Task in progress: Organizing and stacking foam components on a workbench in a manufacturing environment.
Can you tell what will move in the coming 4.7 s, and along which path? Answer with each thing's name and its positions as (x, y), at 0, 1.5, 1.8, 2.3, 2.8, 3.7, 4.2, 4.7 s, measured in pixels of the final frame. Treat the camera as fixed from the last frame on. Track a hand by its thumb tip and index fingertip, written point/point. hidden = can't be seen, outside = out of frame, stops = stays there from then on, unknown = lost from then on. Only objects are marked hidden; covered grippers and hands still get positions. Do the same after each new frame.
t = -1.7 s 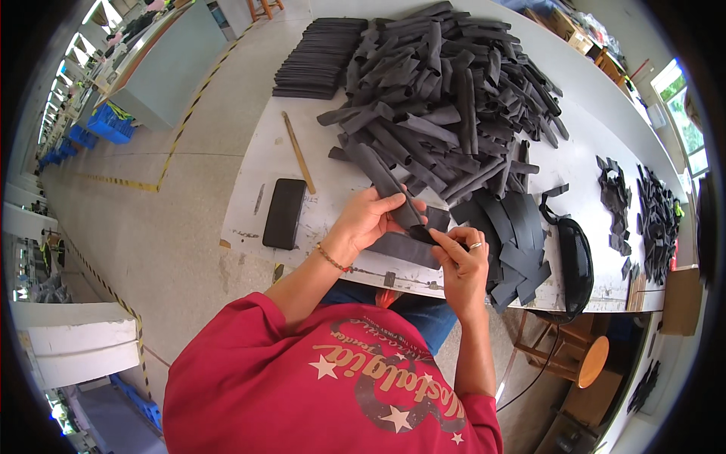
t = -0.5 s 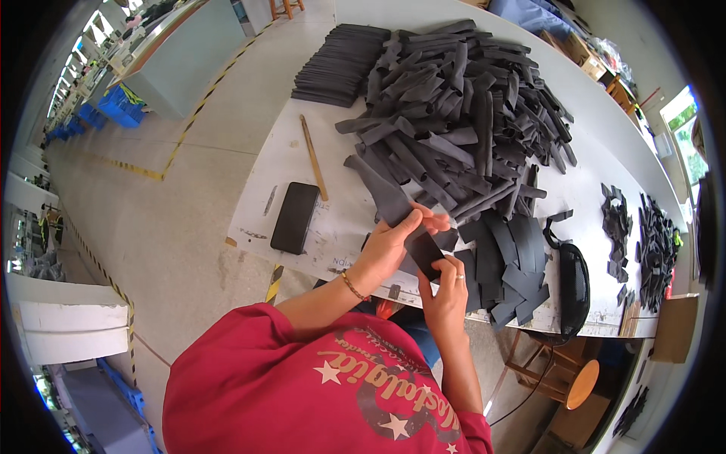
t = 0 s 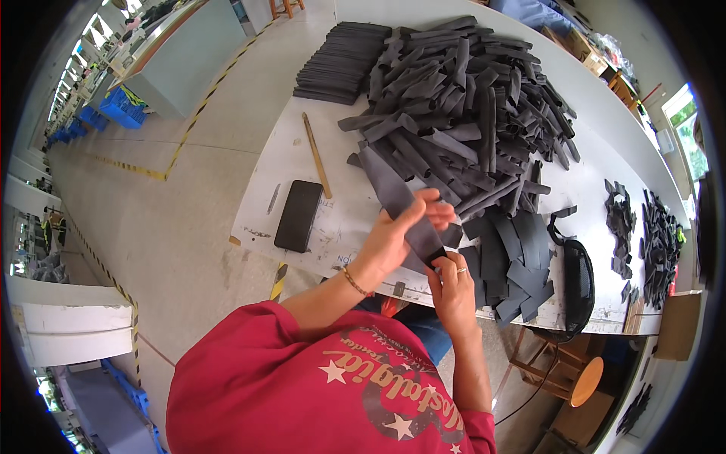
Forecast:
gray fabric sleeve: (397, 200) (408, 208) (418, 239) (407, 256) (415, 258) stops
gray fabric sleeve: hidden hidden hidden (387, 173) (384, 177) (390, 181) (403, 196) (407, 203)
black foam insert strip: hidden hidden hidden hidden (517, 269) (466, 259) (438, 254) (444, 247)
left hand: (422, 202)/(440, 203) (413, 208)/(443, 206) (388, 207)/(398, 204) (390, 239)/(383, 237) (390, 174)/(378, 185) (389, 181)/(401, 182) (412, 201)/(418, 197) (422, 215)/(426, 204)
right hand: (431, 268)/(440, 261) (454, 252)/(455, 246) (451, 261)/(461, 262) (448, 265)/(451, 268) (513, 274)/(523, 263) (450, 262)/(471, 254) (438, 269)/(450, 248) (448, 258)/(453, 241)

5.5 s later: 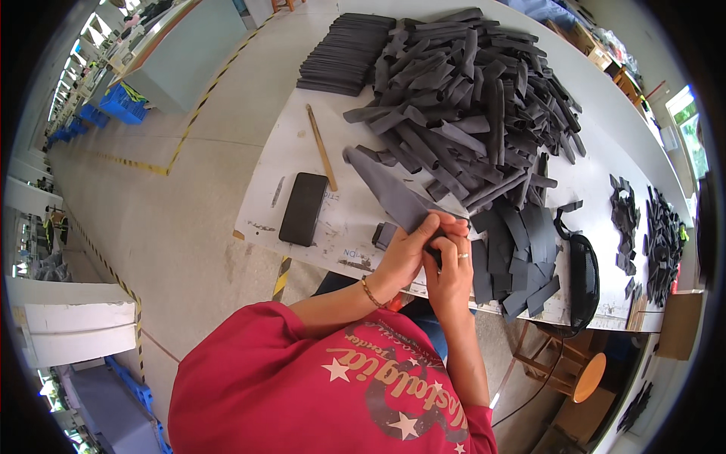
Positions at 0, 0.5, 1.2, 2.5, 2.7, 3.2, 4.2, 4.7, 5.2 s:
gray fabric sleeve: (395, 195) (399, 198) (390, 203) (433, 217) (429, 214) (430, 208) (455, 222) stops
gray fabric sleeve: hidden hidden hidden hidden hidden hidden (385, 153) (403, 175) (408, 186)
black foam insert strip: hidden hidden hidden hidden hidden hidden (502, 214) (510, 230) (448, 246)
left hand: (430, 212)/(448, 217) (419, 198)/(439, 201) (418, 211)/(440, 220) (389, 182)/(398, 190) (394, 177)/(395, 189) (371, 117)/(371, 117) (376, 152)/(384, 163) (413, 181)/(415, 175) (422, 186)/(425, 185)
right hand: (426, 254)/(439, 246) (436, 255)/(443, 251) (431, 258)/(439, 258) (469, 233)/(465, 236) (462, 231)/(458, 235) (473, 223)/(469, 226) (507, 228)/(508, 226) (489, 260)/(503, 248) (449, 263)/(460, 240)

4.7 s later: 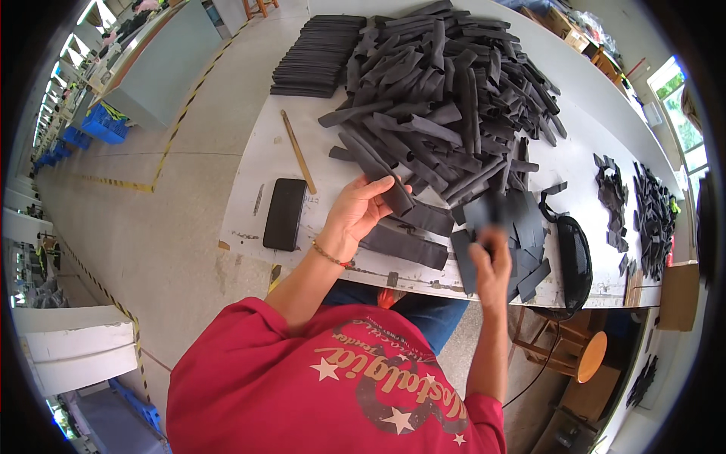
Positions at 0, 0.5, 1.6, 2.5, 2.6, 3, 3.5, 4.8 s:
gray fabric sleeve: (378, 173) (384, 183) (372, 188) (375, 201) (376, 201) (375, 199) (382, 208) (413, 212)
black foam insert strip: (491, 218) (428, 239) (416, 236) hidden hidden hidden hidden hidden
left hand: (388, 177)/(390, 171) (397, 182)/(400, 180) (405, 194)/(422, 198) (398, 200)/(421, 203) (399, 203)/(422, 205) (394, 197)/(423, 197) (378, 188)/(406, 184) (381, 131)/(378, 146)
right hand: (473, 250)/(486, 236) (431, 256)/(440, 232) (412, 253)/(424, 240) (424, 249)/(431, 250) (421, 249)/(429, 250) (413, 247)/(424, 244) (436, 236)/(437, 237) (495, 239)/(498, 237)

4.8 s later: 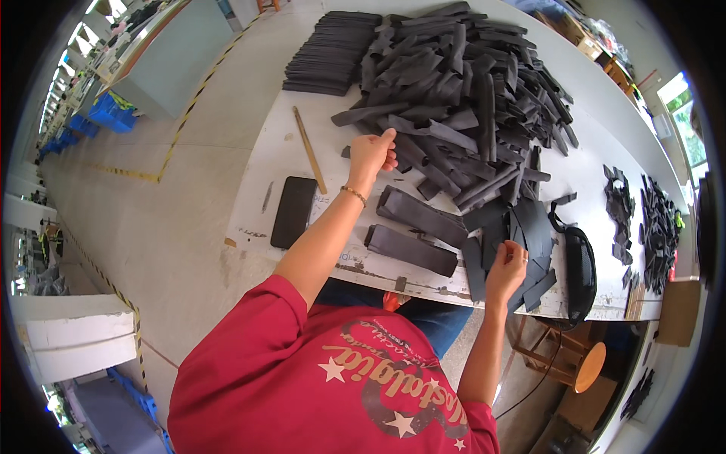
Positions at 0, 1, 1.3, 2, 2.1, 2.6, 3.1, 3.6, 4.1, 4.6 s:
gray fabric sleeve: hidden (365, 148) (377, 163) (400, 182) (403, 187) (396, 182) (390, 180) (386, 190) (391, 198) (393, 199)
black foam insert strip: hidden (523, 207) (526, 209) (443, 241) (441, 235) (451, 239) (434, 245) (432, 244) hidden hidden
left hand: (394, 131)/(390, 146) (352, 151)/(361, 155) (379, 168)/(385, 167) (409, 181)/(411, 179) (411, 183)/(414, 181) (425, 202)/(419, 184) (432, 202)/(442, 210) (426, 209)/(444, 216) (415, 199)/(439, 202) (419, 204)/(442, 203)
right hand: (504, 246)/(507, 244) (513, 224)/(516, 224) (523, 231)/(522, 219) (445, 255)/(457, 236) (449, 251)/(456, 236) (446, 249)/(463, 226) (425, 251)/(442, 239) (428, 252)/(439, 242) (434, 256)/(443, 255) (430, 254)/(442, 248)

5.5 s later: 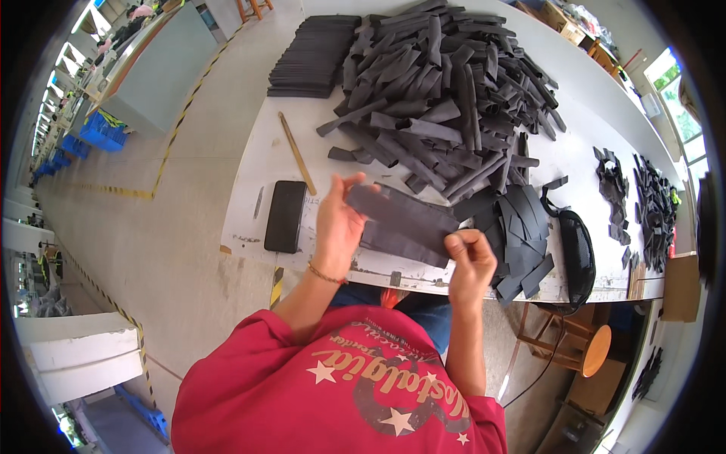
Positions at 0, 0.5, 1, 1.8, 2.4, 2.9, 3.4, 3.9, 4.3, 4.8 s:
gray fabric sleeve: (403, 218) (405, 245) stops
gray fabric sleeve: hidden hidden hidden (423, 179) (378, 166) (398, 183) (396, 186) (382, 183) (389, 188) (392, 194)
black foam insert strip: hidden hidden (536, 274) (536, 275) (538, 257) (476, 239) (478, 240) (445, 232) (433, 244) (432, 232)
left hand: (330, 177)/(358, 175) (376, 227)/(374, 219) (380, 149)/(379, 153) (423, 179)/(425, 181) (373, 169)/(384, 162) (402, 184)/(409, 176) (398, 182)/(408, 175) (394, 178)/(398, 179) (400, 179)/(402, 180) (402, 182)/(406, 187)
right hand: (451, 238)/(455, 240) (441, 251)/(446, 254) (497, 243)/(501, 244) (546, 271)/(546, 279) (543, 261)/(543, 263) (460, 242)/(475, 233) (450, 225)/(460, 221) (437, 246)/(460, 215) (428, 259)/(439, 233) (439, 247)/(445, 228)

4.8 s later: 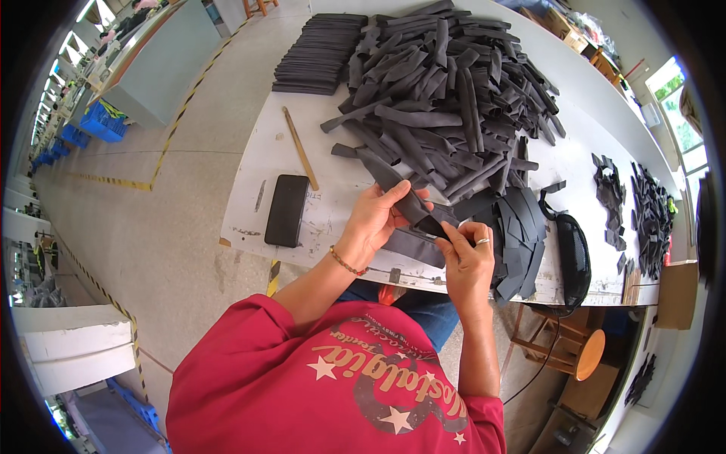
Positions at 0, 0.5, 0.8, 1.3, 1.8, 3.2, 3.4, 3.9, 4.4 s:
gray fabric sleeve: (396, 191) (397, 188) (400, 190) (386, 177) (386, 193) (382, 193) (383, 194) (381, 190) (399, 210)
black foam insert strip: (434, 228) (444, 228) (444, 228) (435, 235) (425, 240) hidden hidden hidden hidden
left hand: (406, 180)/(410, 184) (413, 187)/(413, 184) (412, 184)/(417, 186) (425, 201)/(421, 185) (418, 199)/(434, 200) (408, 195)/(429, 196) (407, 195)/(428, 196) (388, 179)/(414, 173) (371, 176)/(389, 175)
right hand: (440, 244)/(447, 226) (443, 240)/(451, 220) (452, 242)/(455, 221) (426, 241)/(447, 211) (422, 249)/(436, 237) (436, 241)/(439, 240) (433, 239)/(436, 238) (446, 230)/(452, 231) (447, 228)/(448, 232)

